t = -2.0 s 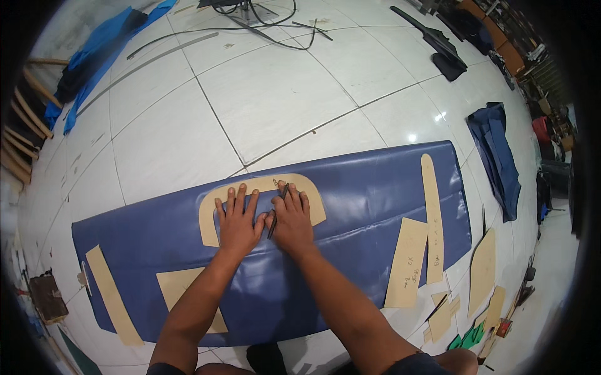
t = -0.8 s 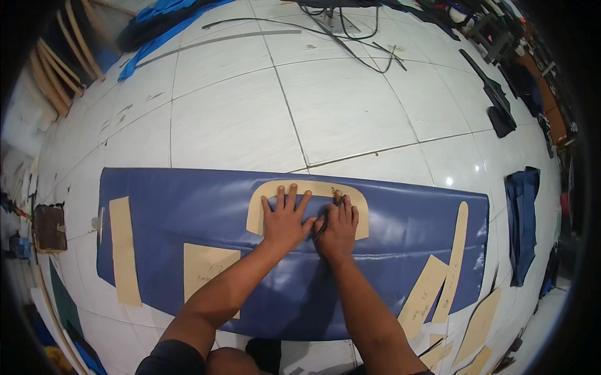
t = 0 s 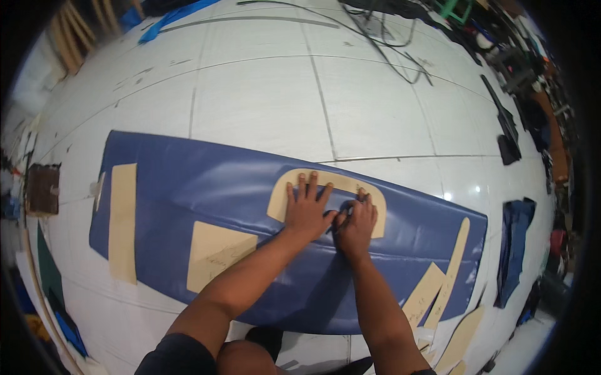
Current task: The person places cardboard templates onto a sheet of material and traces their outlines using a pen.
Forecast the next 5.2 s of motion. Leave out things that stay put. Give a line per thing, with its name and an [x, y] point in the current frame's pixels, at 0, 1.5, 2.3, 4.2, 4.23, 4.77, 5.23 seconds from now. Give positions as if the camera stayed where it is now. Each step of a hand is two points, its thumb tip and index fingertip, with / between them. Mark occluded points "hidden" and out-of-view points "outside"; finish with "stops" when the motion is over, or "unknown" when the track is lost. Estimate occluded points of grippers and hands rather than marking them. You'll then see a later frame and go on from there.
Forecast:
black pen: [342, 219] [302, 203] [289, 214] [292, 203] [292, 203] [292, 187] [298, 177]
right hand: [343, 214]/[351, 204] [293, 212]/[289, 199] [282, 220]/[281, 212] [284, 212]/[284, 204] [284, 212]/[284, 204] [283, 195]/[290, 195] [286, 184]/[292, 185]

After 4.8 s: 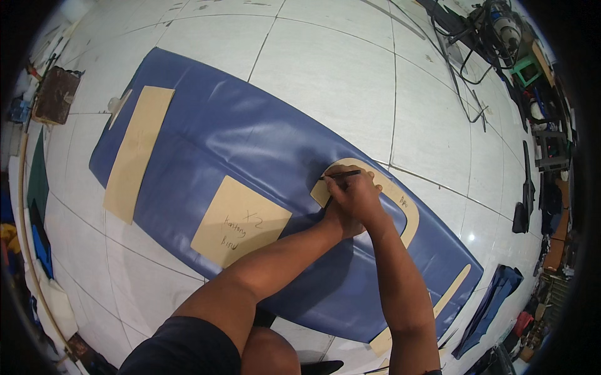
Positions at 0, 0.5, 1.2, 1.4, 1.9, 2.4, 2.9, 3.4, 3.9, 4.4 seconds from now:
black pen: [341, 174] [350, 167] [366, 168] [370, 170] [379, 176] [390, 186] [399, 196] [407, 203] [407, 206] [415, 220]
right hand: [330, 179]/[334, 181] [337, 169]/[340, 172] [353, 170]/[354, 162] [357, 170]/[359, 163] [366, 171]/[370, 165] [379, 180]/[382, 174] [389, 190]/[392, 185] [399, 195]/[401, 192] [401, 199]/[403, 196] [408, 222]/[412, 216]

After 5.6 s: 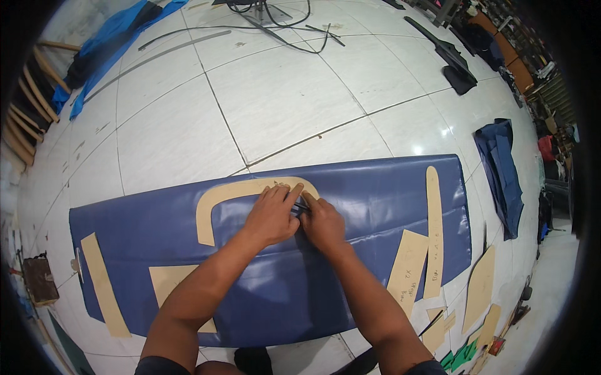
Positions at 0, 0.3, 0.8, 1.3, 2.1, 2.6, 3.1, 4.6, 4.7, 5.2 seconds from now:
black pen: [301, 206] [359, 198] [311, 179] [320, 184] [327, 195] [333, 201] [337, 218] [334, 223] [344, 218] [337, 220]
left hand: [290, 217]/[299, 185] [300, 221]/[306, 191] [304, 226]/[302, 199] [306, 222]/[304, 198] [306, 220]/[306, 194] stops
right hand: [304, 214]/[305, 194] [352, 202]/[353, 199] [300, 182]/[301, 176] [309, 186]/[308, 177] [321, 197]/[322, 189] [326, 208]/[327, 200] [332, 220]/[333, 217] [325, 226]/[327, 224] [331, 221]/[333, 219] [327, 223]/[330, 220]

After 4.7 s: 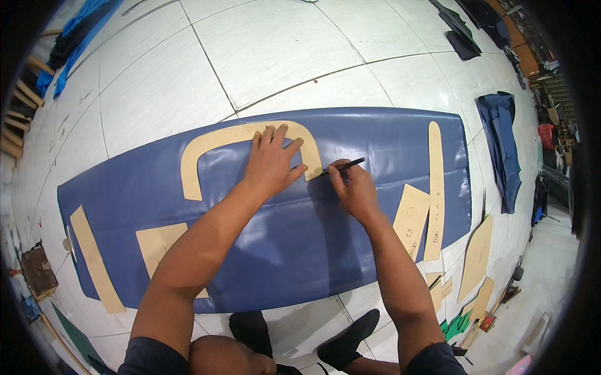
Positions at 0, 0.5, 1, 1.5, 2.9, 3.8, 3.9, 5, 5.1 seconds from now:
black pen: [342, 167] [334, 169] [328, 169] [324, 163] [313, 134] [323, 129] [301, 134] [294, 147] [293, 146]
left hand: [301, 167]/[300, 140] [302, 166]/[299, 140] [301, 166]/[301, 139] [300, 165]/[301, 140] [274, 154]/[286, 128] [271, 153]/[285, 122] [271, 153]/[284, 120] [193, 164]/[221, 140] [189, 177]/[223, 140]
right hand: [329, 170]/[330, 169] [323, 173]/[326, 170] [316, 173]/[319, 171] [314, 168]/[317, 165] [304, 138]/[307, 137] [309, 135]/[307, 127] [309, 141]/[306, 130] [305, 153]/[297, 138] [305, 153]/[297, 138]

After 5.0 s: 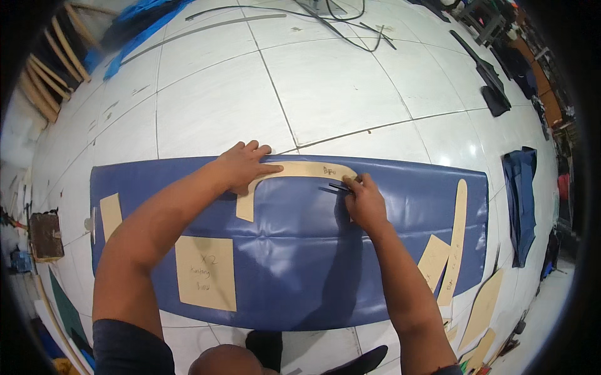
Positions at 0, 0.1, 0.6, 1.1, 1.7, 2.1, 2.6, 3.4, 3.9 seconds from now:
black pen: [341, 188] [341, 187] [352, 177] [262, 213] [258, 216] [263, 218] [269, 215] [266, 206] [263, 205]
left hand: [246, 186]/[276, 169] [239, 197]/[278, 170] [240, 203]/[283, 169] [243, 202]/[287, 171] [243, 201]/[288, 171] [244, 201]/[288, 171] [241, 201]/[285, 171] stops
right hand: [350, 195]/[344, 180] [350, 196]/[345, 180] [351, 189]/[351, 175] [253, 219]/[252, 213] [251, 222]/[248, 214] [256, 224]/[253, 216] [260, 223]/[260, 219] [261, 215]/[262, 211] [259, 216]/[264, 214]

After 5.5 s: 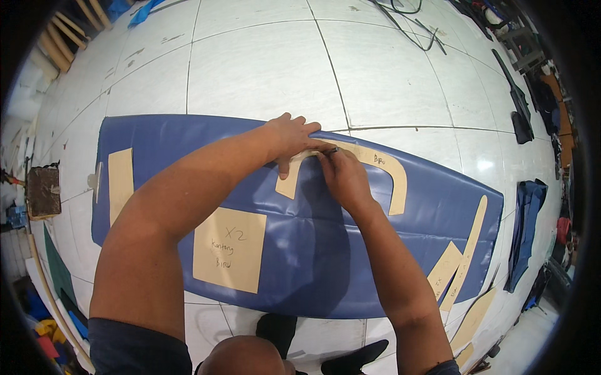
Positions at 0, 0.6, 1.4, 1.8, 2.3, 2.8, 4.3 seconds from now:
black pen: [326, 153] [306, 175] [387, 160] [372, 156] [333, 154] [404, 178] [438, 262]
short, wide rectangular cardboard template: [442, 273] [442, 273] [442, 273] [442, 273] [442, 273] [442, 273] [441, 294]
left hand: [279, 175]/[321, 148] [278, 174]/[329, 149] [277, 177]/[327, 148] [278, 177]/[328, 149] [277, 176]/[327, 149] [275, 176]/[325, 147] [275, 285]/[278, 276]
right hand: [322, 155]/[324, 152] [302, 186]/[302, 181] [375, 161]/[377, 165] [364, 157]/[368, 158] [327, 159]/[328, 153] [396, 175]/[396, 174] [436, 272]/[442, 267]

